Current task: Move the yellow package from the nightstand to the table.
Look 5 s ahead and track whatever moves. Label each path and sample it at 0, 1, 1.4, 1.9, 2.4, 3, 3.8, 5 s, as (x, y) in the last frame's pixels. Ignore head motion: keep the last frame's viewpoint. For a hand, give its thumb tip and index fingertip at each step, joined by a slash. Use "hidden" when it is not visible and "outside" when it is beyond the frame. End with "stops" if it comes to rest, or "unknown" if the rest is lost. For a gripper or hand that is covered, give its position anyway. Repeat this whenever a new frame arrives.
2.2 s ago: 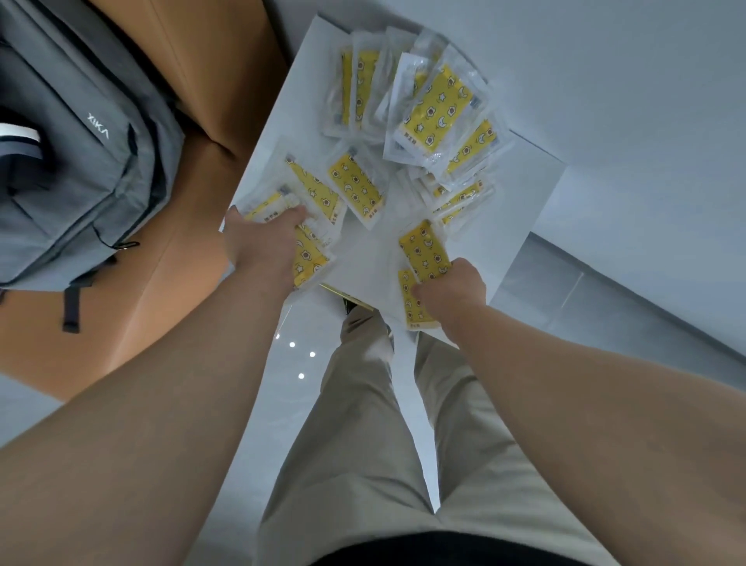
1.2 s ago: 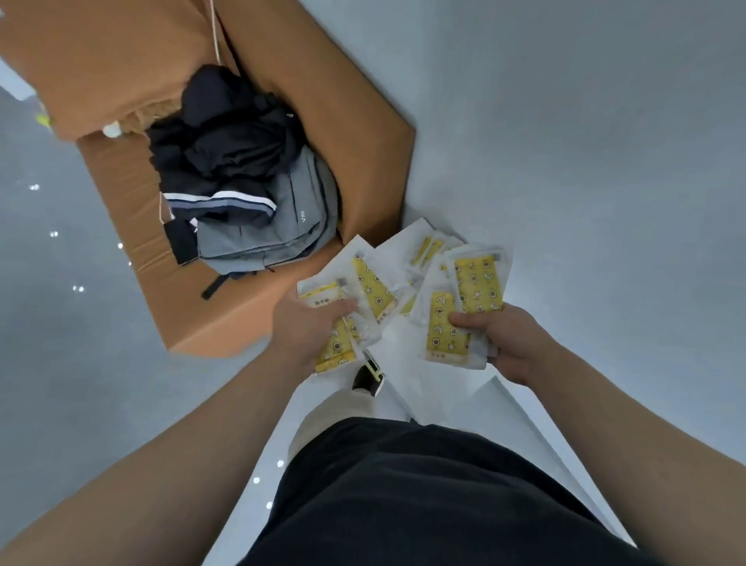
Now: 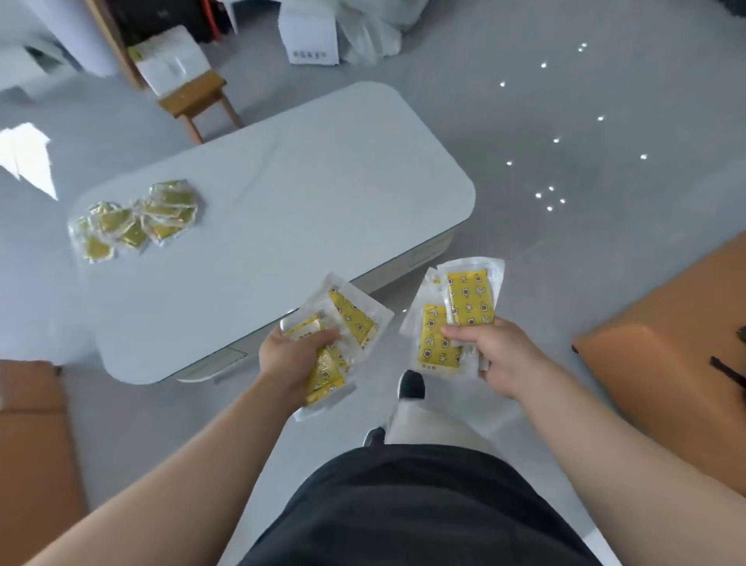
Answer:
bunch of yellow packets: (332, 342) (180, 204) (192, 201) (205, 201) (193, 210) (193, 210) (193, 210) hidden
bunch of yellow packets: (456, 317) (190, 127) (185, 140) (201, 155) (180, 161) (185, 170) (162, 125) hidden
left hand: (344, 335)/(318, 326) (174, 184)/(158, 190) (182, 182)/(165, 195) (188, 197)/(172, 203) (169, 207)/(157, 200) (173, 211)/(170, 206) (216, 177)/(218, 173) (591, 451)/(594, 453)
right hand: (437, 332)/(443, 316) (221, 173)/(231, 168) (212, 180)/(219, 176) (229, 189)/(234, 185) (202, 188)/(210, 184) (209, 189)/(219, 167) (271, 192)/(263, 200) (583, 563)/(567, 548)

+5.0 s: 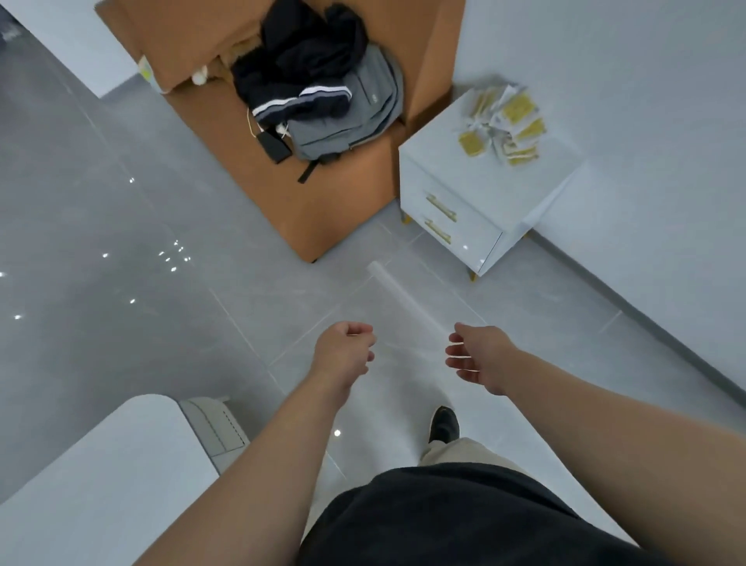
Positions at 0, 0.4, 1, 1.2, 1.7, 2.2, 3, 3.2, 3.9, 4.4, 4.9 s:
bunch of yellow packets: (486, 106) (486, 106) (486, 106) (486, 106) (486, 106) (490, 103) (490, 101) (490, 100) (480, 101) (471, 99) (477, 59)
bunch of yellow packets: (525, 140) (525, 140) (525, 140) (525, 140) (525, 140) (530, 135) (524, 137) (523, 137) (514, 150) (519, 148) (532, 112)
left hand: (370, 336)/(371, 330) (408, 206)/(409, 205) (472, 100)/(476, 98) (474, 100)/(479, 98) (507, 99)/(476, 106) (507, 101)/(480, 105) (504, 104)/(487, 106) (504, 102)/(489, 108) (493, 98)/(487, 105) (482, 90)/(473, 96) (493, 34)/(472, 54)
right hand: (456, 330)/(450, 343) (486, 213)/(479, 221) (533, 137)/(526, 144) (529, 124)/(524, 137) (520, 100)/(526, 132) (520, 101)/(535, 134) (521, 121)/(523, 130) (521, 122)/(522, 127) (515, 134)/(522, 138) (520, 132)/(527, 134) (537, 94)/(545, 96)

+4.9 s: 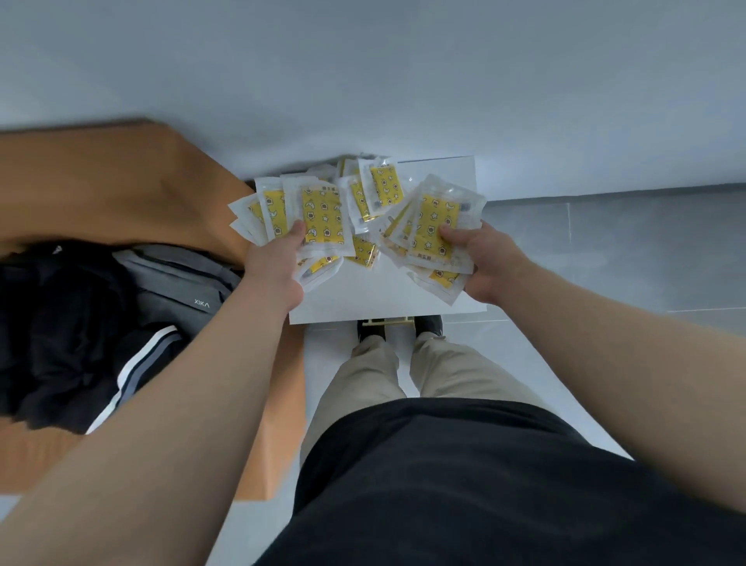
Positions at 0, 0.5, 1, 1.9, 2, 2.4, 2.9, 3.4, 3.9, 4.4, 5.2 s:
bunch of yellow packets: (298, 222) (359, 193) (604, 287) outside outside outside outside outside outside outside outside
bunch of yellow packets: (431, 233) (518, 238) (683, 460) outside outside outside outside outside outside outside outside
left hand: (304, 208)/(288, 225) (371, 190)/(366, 185) (633, 312)/(644, 285) outside outside outside outside outside outside outside outside
right hand: (437, 237)/(439, 219) (542, 247)/(546, 223) (723, 519)/(736, 490) outside outside outside outside outside outside outside outside

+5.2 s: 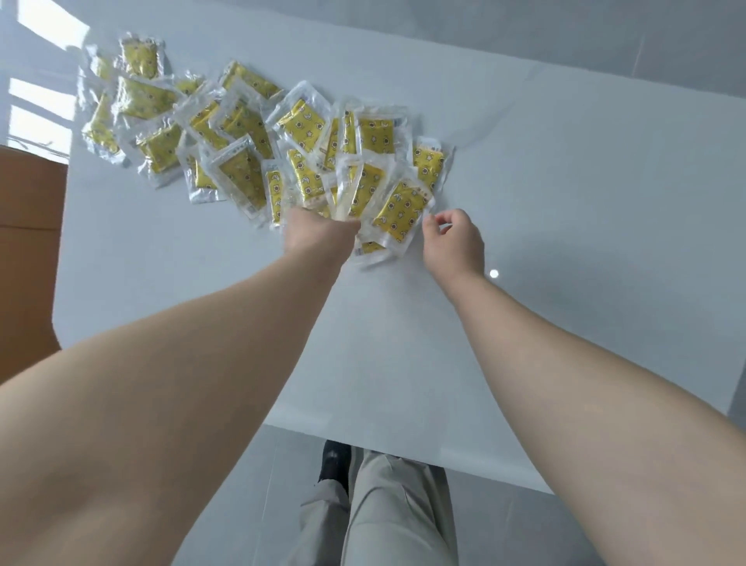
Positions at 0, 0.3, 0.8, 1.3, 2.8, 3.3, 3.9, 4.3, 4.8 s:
left hand: (357, 212)/(320, 218) (274, 283)/(248, 276) outside outside outside outside outside outside outside
right hand: (429, 213)/(433, 224) (400, 233)/(403, 249) outside outside outside outside outside outside outside

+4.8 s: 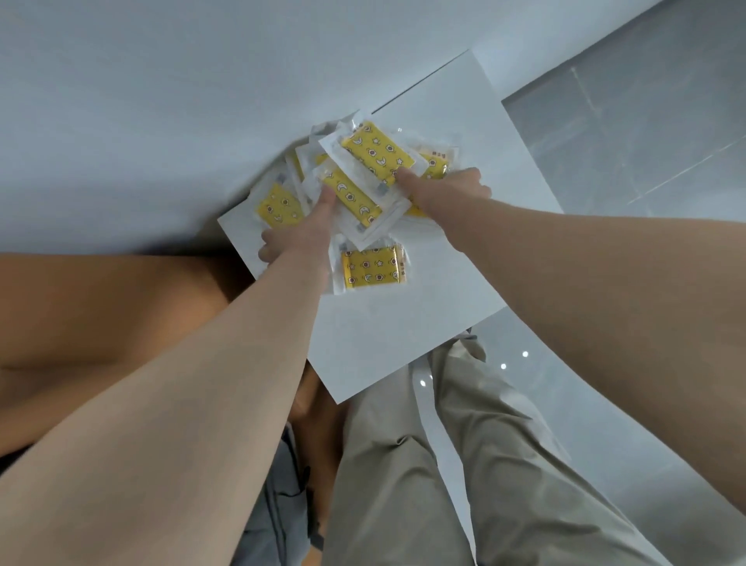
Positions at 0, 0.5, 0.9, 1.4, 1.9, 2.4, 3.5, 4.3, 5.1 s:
bunch of yellow packets: (317, 198) (323, 196) (324, 199) (315, 210) (300, 223) (328, 94) hidden hidden hidden
bunch of yellow packets: (394, 160) (412, 174) (425, 177) (437, 187) (488, 197) outside hidden hidden hidden
left hand: (327, 176)/(287, 233) (327, 192)/(295, 219) (332, 204)/(310, 212) (318, 222)/(298, 224) (296, 249)/(278, 239) (305, 136)/(295, 117) unknown
right hand: (392, 161)/(450, 183) (413, 192)/(437, 195) (432, 204)/(439, 193) (445, 211)/(463, 196) (493, 229)/(517, 211) outside unknown

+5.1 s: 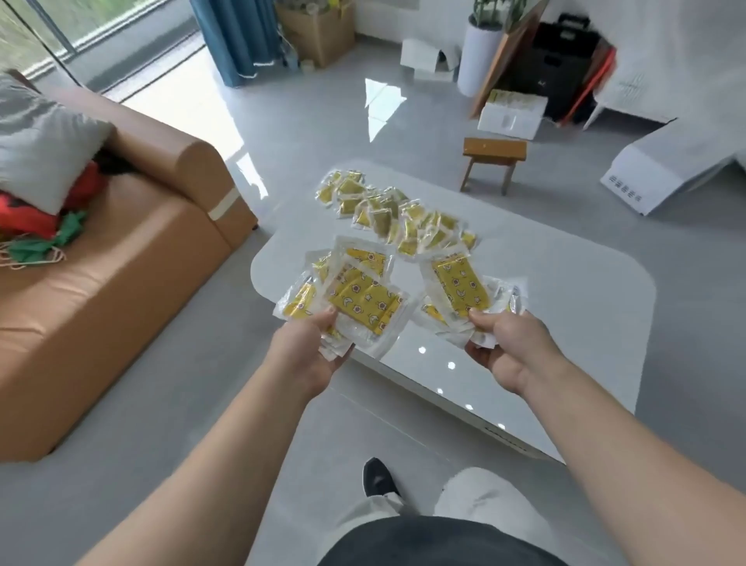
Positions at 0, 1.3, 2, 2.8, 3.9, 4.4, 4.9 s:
bunch of yellow packets: (346, 298) (464, 256) (475, 250) (487, 240) hidden hidden hidden
bunch of yellow packets: (469, 298) (481, 238) (493, 243) (493, 243) hidden hidden hidden
left hand: (341, 314)/(334, 302) (456, 272)/(449, 265) (471, 254)/(453, 268) (418, 297)/(418, 300) outside outside outside
right hand: (464, 317)/(472, 304) (480, 245)/(494, 243) (508, 279)/(517, 274) (492, 295)/(490, 301) outside outside outside

